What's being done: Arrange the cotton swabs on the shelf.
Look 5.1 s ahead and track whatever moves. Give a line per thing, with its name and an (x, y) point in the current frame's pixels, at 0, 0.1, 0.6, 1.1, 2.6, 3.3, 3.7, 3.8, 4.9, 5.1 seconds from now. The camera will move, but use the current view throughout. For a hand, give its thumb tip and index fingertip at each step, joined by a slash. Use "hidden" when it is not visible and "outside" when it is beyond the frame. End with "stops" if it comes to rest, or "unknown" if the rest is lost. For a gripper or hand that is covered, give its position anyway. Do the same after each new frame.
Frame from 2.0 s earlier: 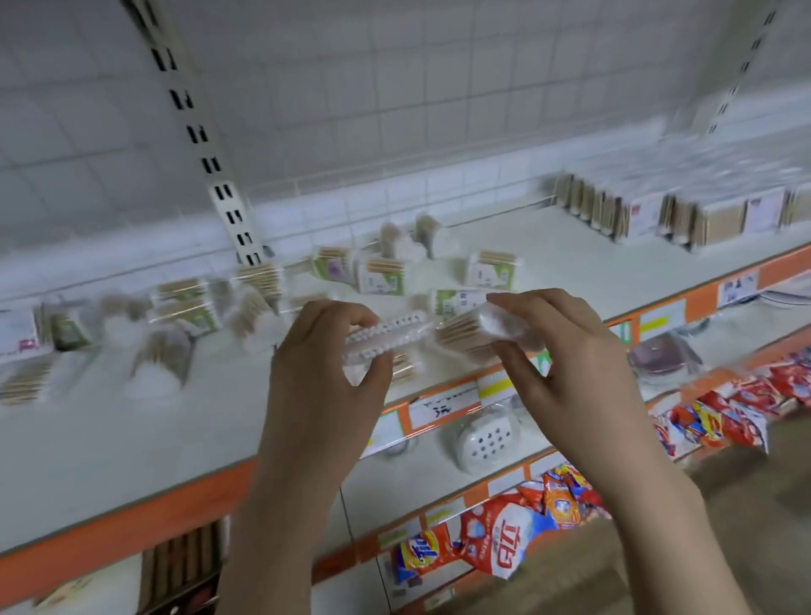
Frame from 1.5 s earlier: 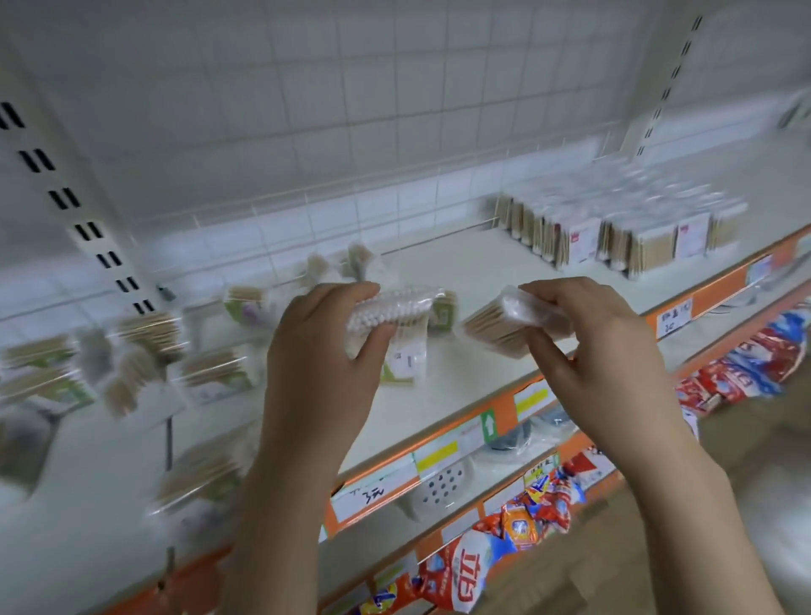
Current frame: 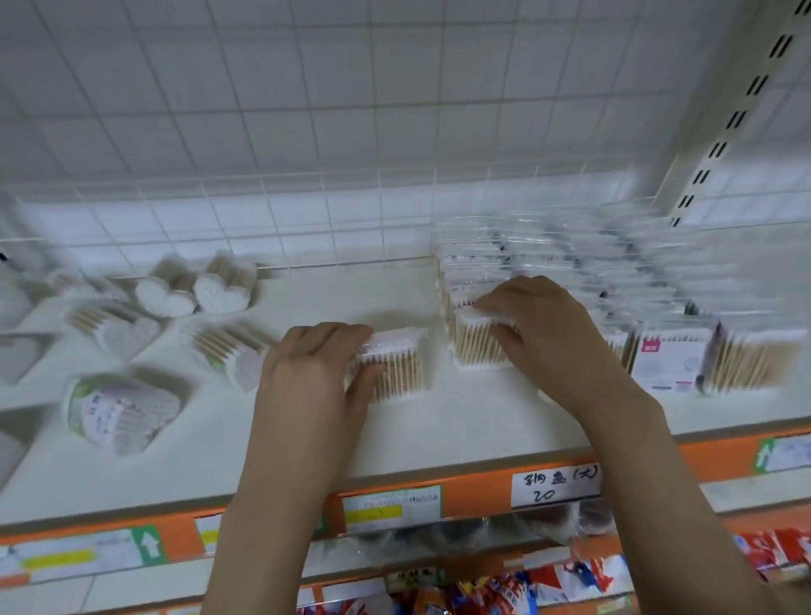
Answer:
clear bag of cotton swabs: (390, 364) (405, 369) (489, 368) (502, 359) hidden hidden hidden hidden hidden hidden
clear bag of cotton swabs: (482, 336) (481, 335) (571, 361) (563, 365) hidden hidden hidden hidden hidden hidden
left hand: (367, 377)/(366, 338) (382, 382)/(383, 346) (481, 367)/(481, 340) (495, 355)/(488, 293) outside outside outside outside outside outside
right hand: (509, 322)/(481, 304) (506, 323)/(480, 300) (570, 325)/(559, 298) (546, 328)/(535, 304) outside outside outside outside outside outside

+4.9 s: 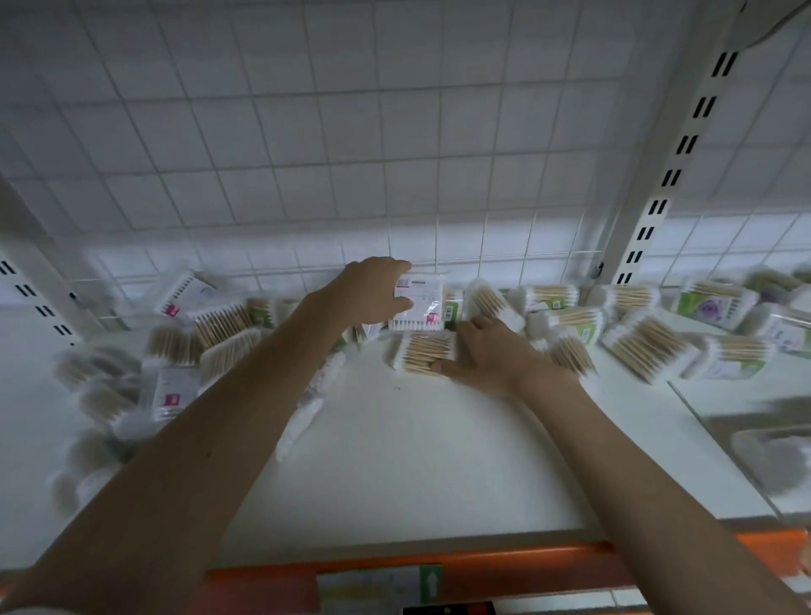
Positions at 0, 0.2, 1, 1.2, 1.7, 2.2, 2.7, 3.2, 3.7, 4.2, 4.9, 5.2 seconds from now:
cotton swab bag with pink logo: (418, 303) (414, 305) (487, 319) (596, 325) (795, 379) outside outside outside outside outside outside outside
clear bag of cotton swabs: (424, 354) (426, 355) (561, 349) (683, 346) outside outside outside outside outside outside outside outside
left hand: (411, 299)/(407, 259) (406, 304)/(403, 264) (472, 324)/(478, 289) (568, 339)/(579, 313) (745, 397)/(773, 363) outside outside outside outside outside outside outside
right hand: (430, 358)/(443, 322) (430, 365)/(452, 327) (561, 356)/(575, 310) (693, 359)/(693, 302) outside outside outside outside outside outside outside outside

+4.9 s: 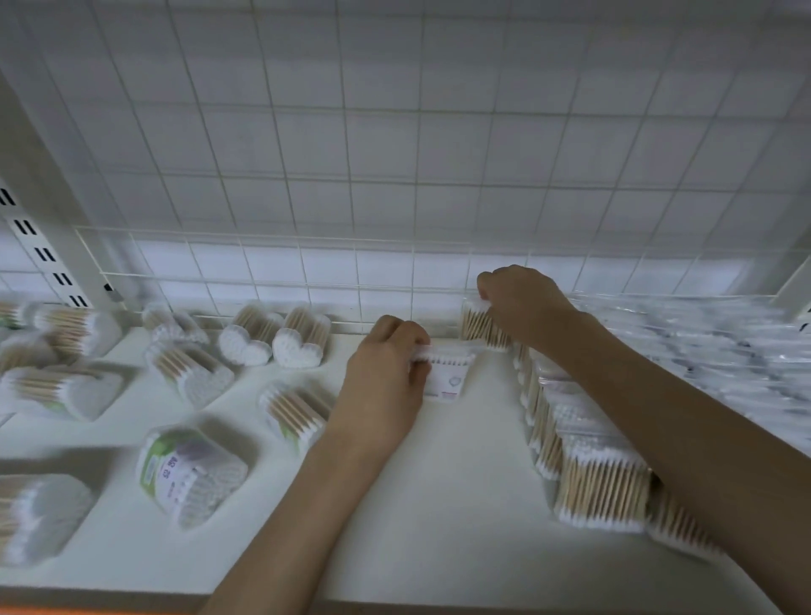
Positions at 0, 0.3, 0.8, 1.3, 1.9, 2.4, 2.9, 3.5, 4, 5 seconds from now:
cotton swab bag with pink logo: (444, 372) (470, 370) (491, 337) (487, 333) stops
clear bag of cotton swabs: (485, 323) (485, 321) hidden hidden (447, 327) stops
left hand: (418, 359)/(426, 340) (448, 347)/(451, 329) (474, 315)/(471, 301) (467, 318)/(456, 287) (62, 457)/(67, 411) outside outside outside outside outside
right hand: (512, 300)/(491, 289) (501, 298)/(489, 285) (563, 298)/(553, 286) (531, 331)/(520, 314) (193, 475)/(208, 441) outside outside outside outside outside

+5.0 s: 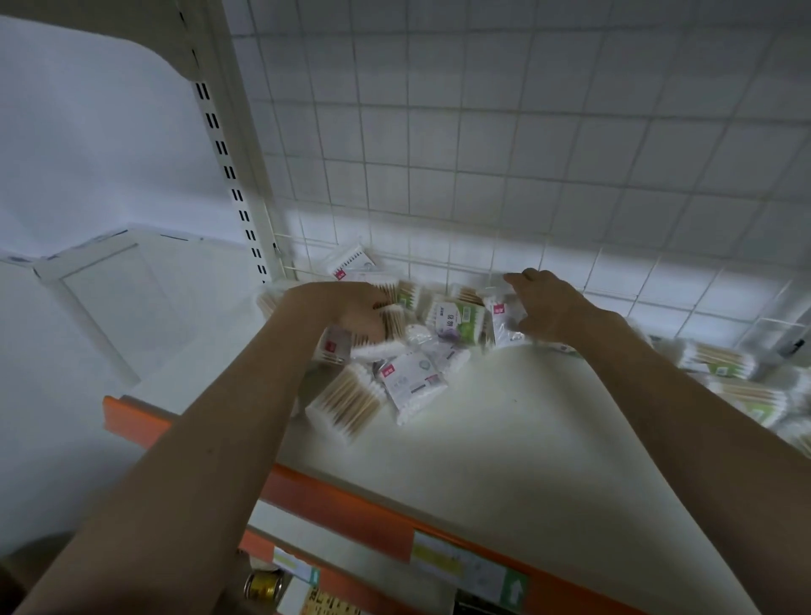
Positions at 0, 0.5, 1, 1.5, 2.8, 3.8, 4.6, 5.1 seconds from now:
clear bag of cotton swabs: (380, 331) (385, 330) (437, 358) (716, 481) outside outside outside outside
cotton swab bag with pink logo: (507, 318) (495, 335) (534, 379) outside outside outside outside outside
left hand: (375, 337)/(386, 326) (374, 339)/(378, 315) (428, 369)/(452, 319) (698, 495)/(763, 429) outside outside outside outside
right hand: (508, 319)/(505, 272) (514, 321)/(505, 302) (554, 380)/(558, 355) outside outside outside outside outside

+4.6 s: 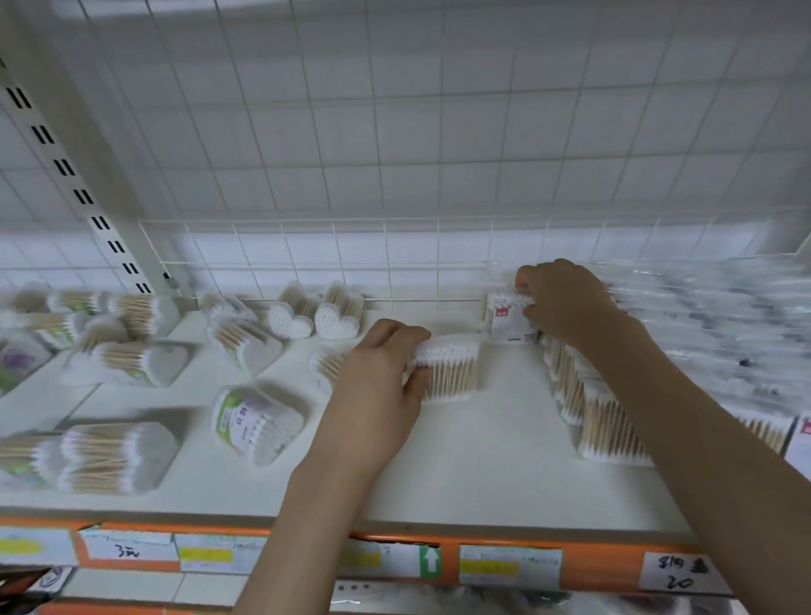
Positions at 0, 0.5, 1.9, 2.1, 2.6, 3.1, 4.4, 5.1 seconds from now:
clear bag of cotton swabs: (445, 368) (500, 350) (511, 327) stops
left hand: (422, 366)/(432, 329) (472, 339)/(484, 318) (73, 432)/(74, 401) outside outside outside outside outside
right hand: (541, 298)/(523, 280) (554, 273)/(549, 261) (136, 433)/(152, 403) outside/(7, 442) outside outside outside outside

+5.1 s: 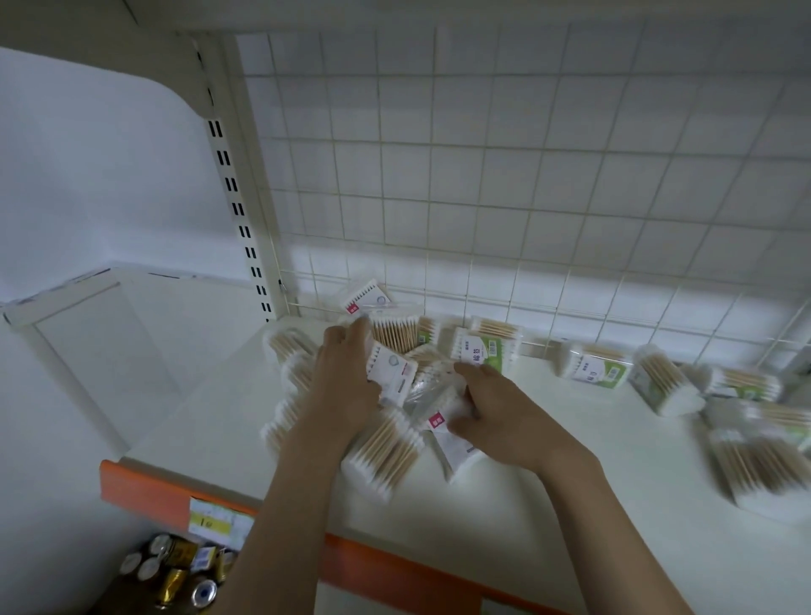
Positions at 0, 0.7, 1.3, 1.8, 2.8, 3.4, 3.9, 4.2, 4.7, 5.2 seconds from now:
cotton swab bag with pink logo: (390, 372) (520, 409) outside outside outside outside outside outside outside outside
cotton swab bag with pink logo: (452, 429) (613, 478) outside outside outside outside outside outside outside hidden
left hand: (372, 384)/(369, 320) (493, 419)/(523, 352) outside outside outside outside outside outside outside outside
right hand: (451, 414)/(444, 374) (632, 507)/(599, 454) outside unknown

